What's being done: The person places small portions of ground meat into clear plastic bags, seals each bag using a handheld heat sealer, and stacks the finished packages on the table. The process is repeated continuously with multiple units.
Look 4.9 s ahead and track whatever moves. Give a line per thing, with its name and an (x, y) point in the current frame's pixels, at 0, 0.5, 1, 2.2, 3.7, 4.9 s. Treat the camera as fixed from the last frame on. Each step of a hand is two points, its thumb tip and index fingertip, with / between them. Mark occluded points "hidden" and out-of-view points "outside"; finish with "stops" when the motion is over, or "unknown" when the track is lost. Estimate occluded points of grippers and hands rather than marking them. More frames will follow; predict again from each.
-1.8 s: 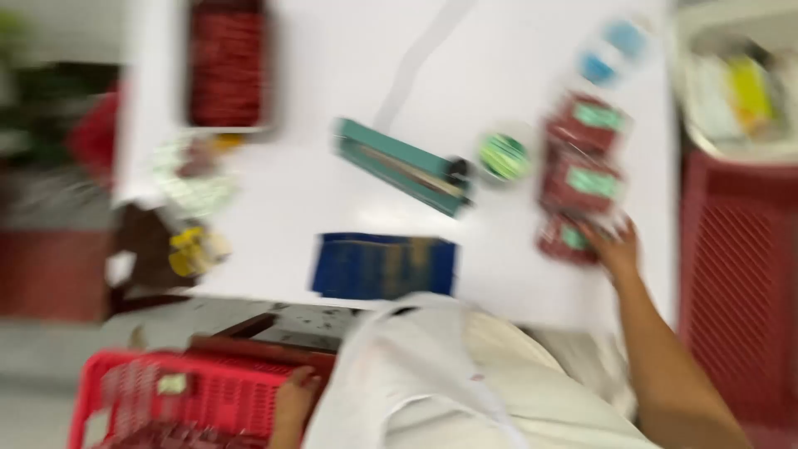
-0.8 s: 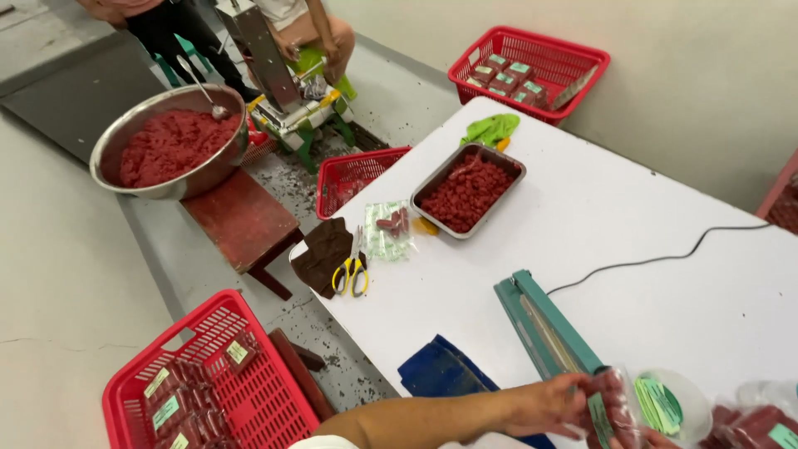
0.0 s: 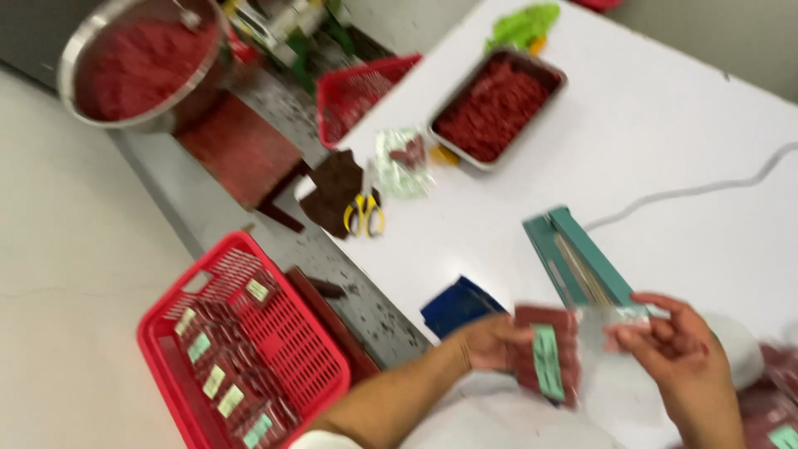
labelled sausage pack: (549, 355) (495, 338) (578, 293) (563, 285) (534, 326) (556, 318)
left hand: (532, 336)/(571, 330) (492, 326)/(496, 316) (564, 273)/(573, 280) (553, 276)/(557, 272) (524, 329)/(541, 304) (548, 331)/(555, 302)
right hand: (624, 332)/(636, 298) (613, 304)/(635, 281) (639, 277)/(645, 263) (631, 312)/(631, 293) (573, 330)/(610, 279) (609, 360)/(714, 312)

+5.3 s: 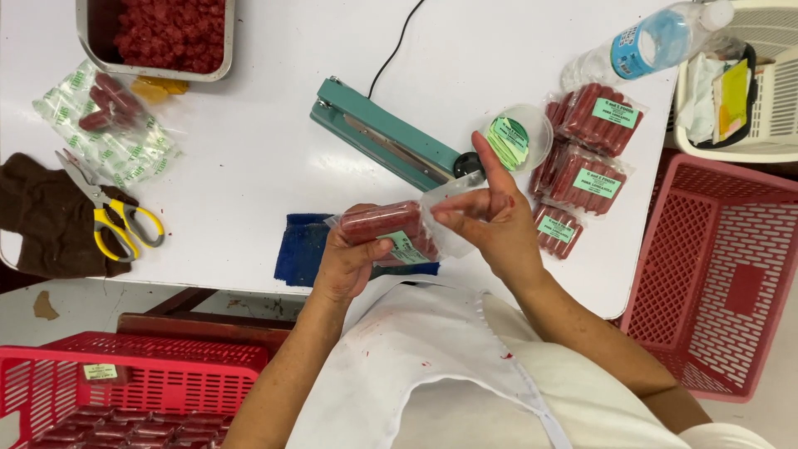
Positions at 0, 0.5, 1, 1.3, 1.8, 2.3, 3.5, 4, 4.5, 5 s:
labelled sausage pack: (387, 233) (383, 237) (371, 245) (377, 249) (383, 254) (358, 249) (350, 233) (258, 206) stops
labelled sausage pack: (556, 231) (556, 231) (556, 231) (556, 231) (556, 231) (556, 231) (556, 231) (556, 231) (513, 259) (425, 239)
left hand: (394, 246)/(379, 211) (386, 244)/(374, 213) (365, 248)/(362, 219) (369, 252)/(370, 221) (377, 255)/(378, 224) (345, 251)/(347, 221) (339, 235)/(330, 199) (238, 213)/(187, 197) (425, 264)/(427, 244) (422, 249)/(426, 219)
right hand: (435, 220)/(480, 135) (521, 156)/(581, 105) (480, 191)/(497, 129) (441, 227)/(442, 179) (443, 218)/(440, 225) (484, 200)/(476, 195) (371, 244)/(357, 200) (571, 236)/(608, 234) (514, 258)/(527, 253) (481, 255)/(508, 246)

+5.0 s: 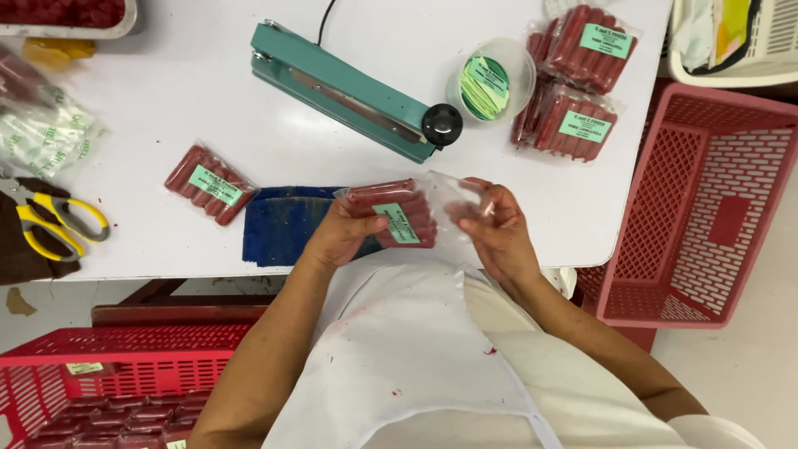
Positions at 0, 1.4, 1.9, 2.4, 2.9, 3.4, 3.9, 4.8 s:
teal heat sealer: (352, 92) (352, 92) (352, 92) (352, 92) (352, 92) (352, 92) (340, 81) (337, 85)
labelled sausage pack: (393, 215) (369, 216) (379, 223) (382, 221) (347, 211) (362, 213) (359, 178) (336, 122)
left hand: (392, 223)/(395, 189) (354, 204)/(370, 182) (363, 212)/(379, 185) (371, 216)/(379, 188) (338, 204)/(344, 184) (346, 209)/(353, 188) (351, 159)/(364, 149) (304, 123)/(323, 110)
right hand: (457, 224)/(487, 211) (467, 241)/(447, 180) (437, 233)/(443, 170) (427, 199)/(432, 157) (518, 107)/(531, 87) (451, 177)/(461, 146) (400, 113)/(403, 70) (415, 103)/(402, 81)

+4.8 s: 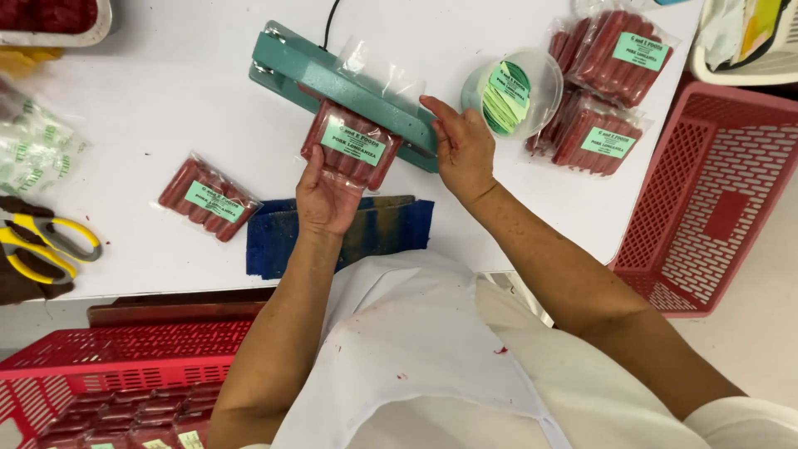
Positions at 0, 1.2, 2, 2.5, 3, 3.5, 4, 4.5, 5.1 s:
teal heat sealer: (349, 96) (353, 111) (368, 109) stops
labelled sausage pack: (352, 145) (351, 144) (219, 236) (193, 205) stops
labelled sausage pack: (600, 140) (600, 140) (600, 140) (602, 143) (561, 175) (461, 237) (396, 255) (395, 243) (423, 254)
left hand: (315, 142)/(335, 125) (335, 149)/(333, 128) (203, 239)/(177, 219) (170, 209)/(123, 226) (426, 237)/(431, 220) (450, 204)/(455, 200) (384, 233)/(390, 211) (380, 229)/(387, 204) (407, 243)/(411, 217)
right hand: (437, 123)/(424, 101) (435, 128)/(431, 98) (421, 272)/(404, 241) (618, 139)/(662, 133) (572, 180)/(592, 165) (469, 275)/(474, 262) (463, 243)/(480, 180) (475, 243)/(507, 198) (480, 216)/(527, 169)

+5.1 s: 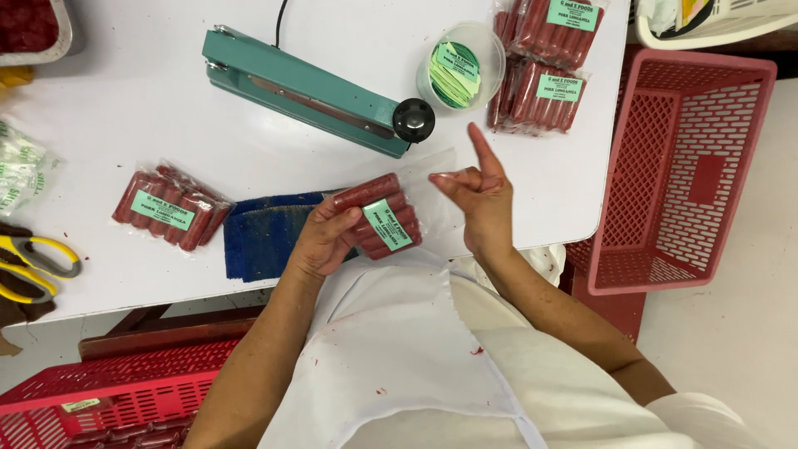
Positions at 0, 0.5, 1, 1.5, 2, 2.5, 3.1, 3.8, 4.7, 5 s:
teal heat sealer: (314, 92) (314, 92) (314, 92) (314, 92) (314, 92) (297, 85) (304, 80) (304, 83) (319, 91) (319, 91)
labelled sausage pack: (379, 217) (367, 214) (363, 213) (354, 211) (347, 163) (309, 126) (312, 123) (312, 126) (248, 242) (149, 233)
left hand: (365, 211)/(369, 188) (342, 209)/(346, 186) (341, 205)/(350, 181) (332, 203)/(341, 179) (327, 150)/(341, 132) (285, 134)/(288, 122) (285, 131)/(288, 117) (287, 135)/(288, 115) (208, 220)/(235, 198) (135, 219)/(93, 225)
right hand: (435, 180)/(473, 129) (542, 173)/(527, 144) (426, 233)/(460, 153) (449, 215)/(481, 141) (461, 96)/(478, 35) (401, 83)/(371, 19) (408, 107)/(376, 39) (406, 112)/(372, 39) (297, 259)/(265, 187) (458, 204)/(449, 182)

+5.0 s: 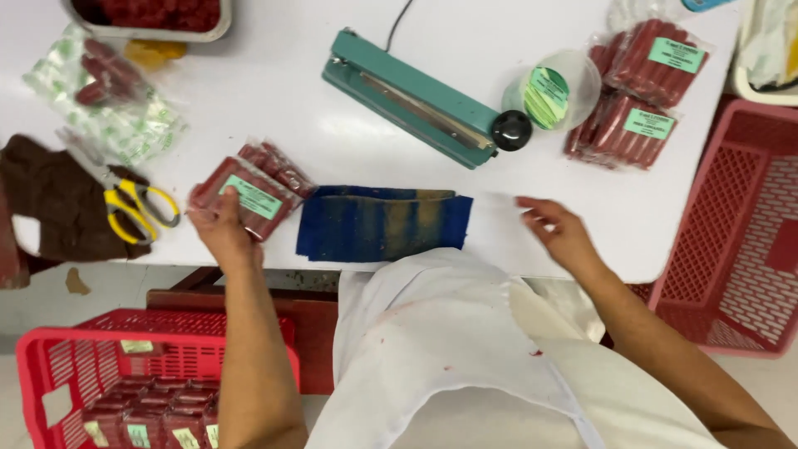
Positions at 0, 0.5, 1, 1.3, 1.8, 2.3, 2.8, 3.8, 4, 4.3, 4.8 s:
teal heat sealer: (419, 99) (419, 99) (419, 99) (419, 99) (419, 99) (403, 91) (401, 86) (401, 88) (405, 90) (420, 93) (420, 93)
labelled sausage pack: (246, 198) (257, 178) stops
labelled sausage pack: (636, 132) (634, 131) (539, 197) (449, 230) (431, 185) (410, 129) (410, 129) (408, 135) (409, 134) (380, 189) (238, 204)
left hand: (237, 184)/(203, 183) (220, 201)/(176, 192) (480, 200)/(487, 208) (440, 180)/(467, 193) (431, 166)/(425, 162) (384, 129)/(388, 115) (381, 128)/(392, 115) (378, 134)/(394, 123) (402, 130)/(403, 114) (361, 166)/(380, 157) (230, 190)/(202, 188)
right hand: (525, 220)/(519, 198) (636, 131)/(689, 126) (540, 224)/(561, 210) (496, 212)/(499, 161) (529, 154)/(535, 132) (505, 91)/(488, 42) (498, 117)/(478, 57) (499, 119)/(473, 61) (481, 94)/(475, 56) (410, 168)/(418, 100) (505, 229)/(496, 212)

